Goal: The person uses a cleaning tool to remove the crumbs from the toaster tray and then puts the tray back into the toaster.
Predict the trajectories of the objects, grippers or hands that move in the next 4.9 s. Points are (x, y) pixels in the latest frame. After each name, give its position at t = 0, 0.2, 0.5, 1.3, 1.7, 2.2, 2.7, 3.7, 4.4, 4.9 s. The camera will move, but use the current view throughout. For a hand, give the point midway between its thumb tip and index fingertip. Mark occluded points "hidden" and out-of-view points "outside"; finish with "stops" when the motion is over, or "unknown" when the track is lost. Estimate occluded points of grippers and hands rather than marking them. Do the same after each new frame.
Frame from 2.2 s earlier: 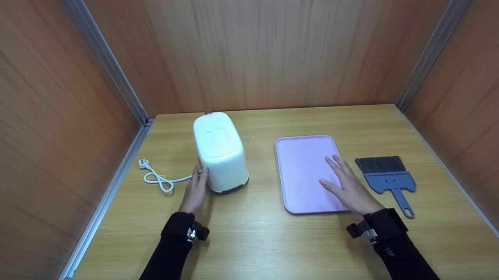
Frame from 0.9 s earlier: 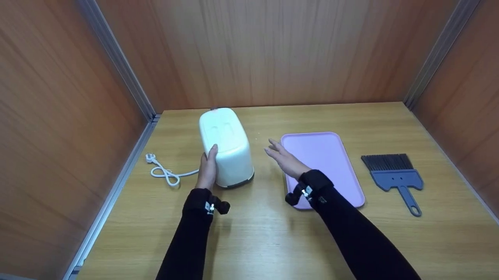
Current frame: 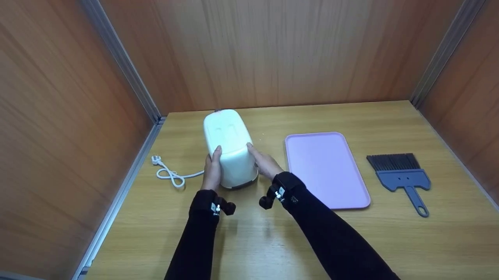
right hand: (246, 149) (249, 151) (251, 166) (245, 181) (243, 182) (244, 181) (243, 180) (243, 177) (240, 178) (240, 180)

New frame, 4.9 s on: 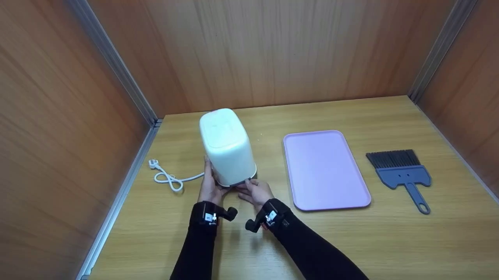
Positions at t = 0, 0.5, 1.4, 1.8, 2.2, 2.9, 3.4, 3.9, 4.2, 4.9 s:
right hand: (239, 182) (240, 182) (243, 182) (240, 183) (239, 182) (239, 184) (242, 188) (241, 190) (242, 193) (245, 198)

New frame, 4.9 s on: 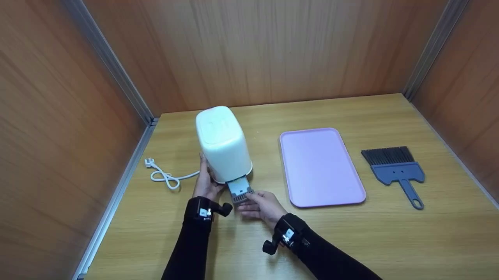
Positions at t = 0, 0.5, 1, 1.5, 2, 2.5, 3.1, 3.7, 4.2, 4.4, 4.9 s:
metal crumb tray with gray handle: (240, 189) (241, 192) (242, 194) (243, 196) (244, 198) (245, 201) (247, 204) (260, 205) (272, 195) (277, 191) (285, 187)
right hand: (241, 196) (242, 202) (243, 206) (246, 208) (248, 215) (250, 220) (254, 225) (267, 225) (277, 216) (283, 211) (290, 208)

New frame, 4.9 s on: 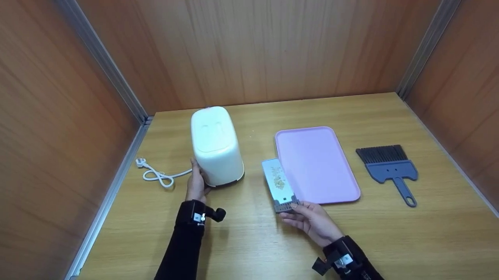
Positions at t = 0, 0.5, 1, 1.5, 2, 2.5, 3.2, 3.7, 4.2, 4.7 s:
metal crumb tray with gray handle: (279, 185) (284, 182) (290, 177) (287, 174) (284, 174) (281, 176) (281, 177) (280, 176) (272, 176) (271, 176)
left hand: (196, 162) (188, 176) (217, 189) (276, 195) (279, 194) (276, 193) (274, 195) (270, 192) (258, 189) (256, 189)
right hand: (284, 206) (289, 203) (294, 198) (286, 195) (281, 197) (278, 198) (275, 201) (282, 201) (328, 182) (365, 171)

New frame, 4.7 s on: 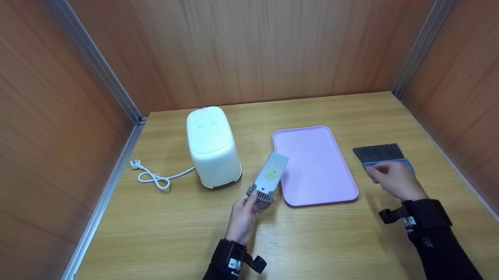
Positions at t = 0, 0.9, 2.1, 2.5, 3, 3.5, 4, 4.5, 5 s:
blue hand brush with black bristles: (383, 161) (385, 167) (386, 167) (386, 163) (387, 157) (388, 153) (391, 149) (385, 135) (359, 130)
left hand: (255, 190) (252, 188) (253, 188) (253, 189) (253, 188) (253, 189) (252, 189) (252, 186) (257, 178)
right hand: (363, 170) (391, 193) (399, 189) (399, 181) (400, 165) (404, 152) (409, 145) (410, 131) (385, 124)

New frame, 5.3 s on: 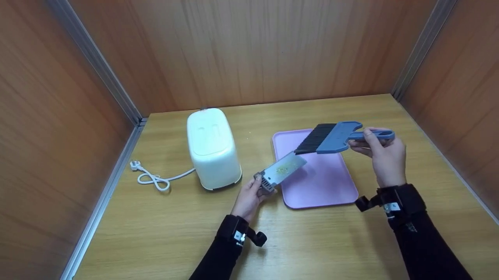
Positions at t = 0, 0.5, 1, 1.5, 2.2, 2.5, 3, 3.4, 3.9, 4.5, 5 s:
metal crumb tray with gray handle: (281, 171) (289, 173) (292, 178) (292, 178) (292, 176) (292, 175) (291, 175) (292, 175) (293, 176) (290, 181) (286, 177)
blue hand brush with black bristles: (337, 138) (312, 149) (309, 156) (311, 157) (329, 154) (336, 155) (348, 158) (356, 158) (332, 147) (309, 159) (320, 160)
right hand: (361, 130) (330, 143) (327, 148) (329, 148) (349, 147) (357, 147) (367, 151) (376, 150) (356, 142) (328, 150) (338, 151)

